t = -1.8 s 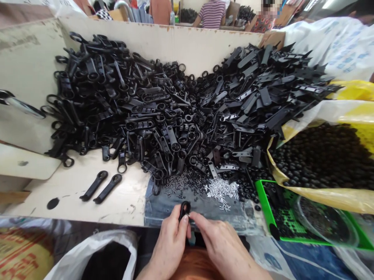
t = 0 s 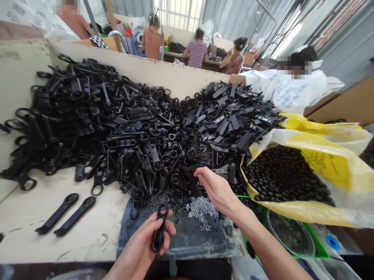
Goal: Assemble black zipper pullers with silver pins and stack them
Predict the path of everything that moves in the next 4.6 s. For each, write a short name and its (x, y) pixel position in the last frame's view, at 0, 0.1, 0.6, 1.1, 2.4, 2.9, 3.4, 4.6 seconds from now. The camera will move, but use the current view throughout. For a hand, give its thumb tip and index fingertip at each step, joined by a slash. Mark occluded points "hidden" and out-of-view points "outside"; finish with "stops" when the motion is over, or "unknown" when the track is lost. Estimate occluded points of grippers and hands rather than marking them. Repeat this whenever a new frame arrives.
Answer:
black zipper puller with ring end: (159, 229) (158, 230) (164, 222) (159, 223) (161, 223) (130, 253) hidden (67, 215)
black zipper puller with ring end: hidden hidden hidden hidden hidden hidden (185, 187) (166, 223)
flat black cover plate: (192, 170) (189, 172) (193, 196) (175, 238) hidden hidden hidden hidden
left hand: (165, 217)/(172, 213) (164, 217)/(171, 213) (167, 206)/(172, 205) (173, 223)/(167, 209) (166, 225)/(167, 219) unknown
right hand: (201, 174)/(195, 175) (193, 175)/(191, 176) (193, 191)/(190, 197) (180, 236)/(180, 239) (166, 229)/(170, 223) (129, 263)/(130, 252) (184, 186)/(183, 181) (180, 217)/(171, 216)

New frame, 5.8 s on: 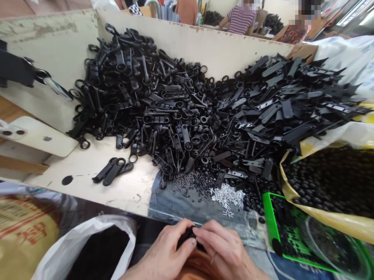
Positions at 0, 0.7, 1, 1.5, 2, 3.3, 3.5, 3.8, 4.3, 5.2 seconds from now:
black zipper puller with ring end: (186, 236) (193, 228) (192, 226) (190, 225) (190, 224) (178, 198) (181, 194) (171, 199) (175, 204) (188, 208)
thin metal pick tool: hidden hidden hidden hidden (218, 221) (210, 208) (209, 207) (197, 201) (206, 212) (224, 219)
left hand: (192, 240)/(194, 227) (193, 234)/(195, 222) (197, 231)/(201, 228) (200, 227)/(202, 228) (197, 226)/(202, 217) (175, 200)/(179, 199) (176, 197)/(181, 197) (179, 197)/(175, 207) (192, 202)/(188, 209) (203, 208)/(192, 211)
right hand: (204, 239)/(193, 234) (206, 229)/(198, 227) (206, 225)/(198, 227) (203, 222)/(197, 223) (200, 218)/(195, 213) (204, 205)/(200, 208) (202, 202)/(199, 206) (197, 199)/(194, 204) (195, 207)/(192, 210) (206, 211)/(203, 209)

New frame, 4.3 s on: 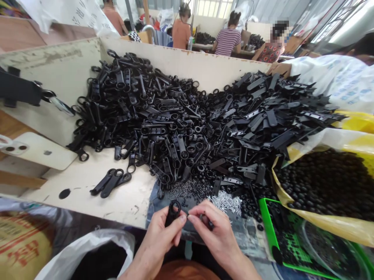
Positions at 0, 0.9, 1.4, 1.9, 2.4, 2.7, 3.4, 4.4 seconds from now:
black zipper puller with ring end: (172, 213) (186, 217) (191, 227) (190, 219) (189, 221) (188, 219) (185, 218) (185, 213)
thin metal pick tool: (203, 220) (220, 227) (228, 221) hidden hidden hidden hidden hidden
left hand: (189, 210)/(185, 218) (200, 216)/(190, 220) (204, 237)/(202, 222) (196, 235)/(199, 227) (194, 224)/(194, 222) (192, 221)/(192, 223) (189, 218)/(190, 219) (187, 214)/(187, 213)
right hand: (192, 215)/(189, 219) (203, 219)/(200, 217) (208, 217)/(206, 216) (200, 221)/(196, 221) (199, 226)/(194, 226) (206, 231)/(197, 223) (202, 234)/(191, 225) (196, 225)/(186, 226)

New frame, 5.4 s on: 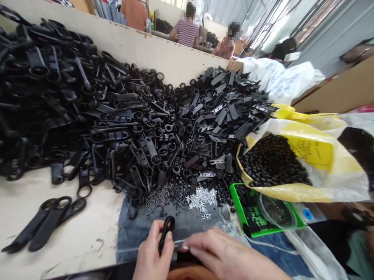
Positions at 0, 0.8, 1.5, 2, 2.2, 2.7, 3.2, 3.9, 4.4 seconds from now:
black zipper puller with ring end: (166, 233) (166, 225) (169, 214) (173, 214) (172, 210) (179, 224) (139, 223) (8, 244) (8, 244)
black zipper puller with ring end: (134, 205) (134, 205) (134, 205) (134, 205) (134, 205) (134, 205) (133, 206) (131, 208) (155, 199)
flat black cover plate: (193, 185) (200, 192) (174, 210) (172, 206) (172, 209) hidden hidden hidden hidden
thin metal pick tool: hidden (216, 190) (194, 239) (184, 235) (177, 239) (193, 211) (167, 201) (135, 190) (188, 177)
left hand: (172, 230)/(170, 231) (165, 214)/(166, 204) (169, 210)/(165, 200) (170, 204)/(168, 198) (176, 205)/(171, 198) (179, 230)/(181, 220) (128, 234)/(135, 219) (56, 223)/(11, 209) (162, 199)/(165, 187)
right hand: (197, 240)/(187, 237) (207, 192)/(198, 185) (189, 222)/(183, 219) (187, 219)/(180, 216) (185, 226)/(176, 223) (179, 226)/(176, 221) (174, 234)/(170, 219) (134, 200)/(137, 188) (188, 180)/(184, 174)

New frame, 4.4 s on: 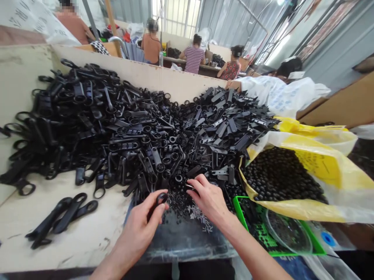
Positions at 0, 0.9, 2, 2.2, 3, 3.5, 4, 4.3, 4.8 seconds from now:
black zipper puller with ring end: (157, 204) (171, 233) (177, 252) (164, 255) (160, 258) (139, 251) (147, 226) (150, 222) (140, 231)
thin metal pick tool: (190, 187) (197, 230) (195, 242) (193, 241) (183, 237) (185, 239) (174, 228) (166, 221) (169, 223)
left hand: (164, 205)/(167, 194) (174, 250)/(183, 229) (168, 269)/(175, 241) (162, 266)/(164, 238) (165, 264)/(157, 245) (148, 252)/(149, 247) (145, 228)/(146, 226) (147, 224)/(148, 226) (150, 226)/(152, 226)
right hand: (190, 189)/(186, 184) (183, 224)/(175, 223) (176, 250)/(173, 240) (169, 247)/(166, 240) (166, 251)/(159, 239) (171, 247)/(166, 230) (175, 230)/(171, 235) (169, 222)/(166, 228) (170, 224)/(166, 231)

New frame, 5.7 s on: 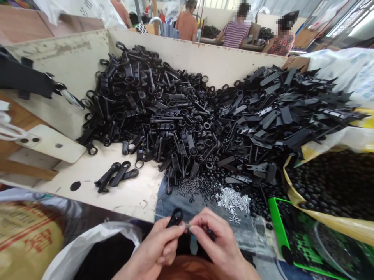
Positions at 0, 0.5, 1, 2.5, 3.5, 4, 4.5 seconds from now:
black zipper puller with ring end: (175, 219) (166, 205) (180, 203) (191, 205) (196, 212) stops
thin metal pick tool: (206, 232) (200, 203) (205, 209) hidden hidden hidden hidden
left hand: (187, 220)/(179, 228) (181, 204)/(177, 211) (196, 200)/(191, 205) (205, 208)/(198, 214) (202, 226)/(203, 208) (200, 226)/(200, 207) (202, 214)/(201, 214)
right hand: (194, 222)/(192, 227) (197, 198)/(193, 200) (200, 204)/(197, 210) (207, 211)/(205, 216) (206, 215)/(203, 212) (205, 212)/(204, 220) (206, 218)/(196, 214)

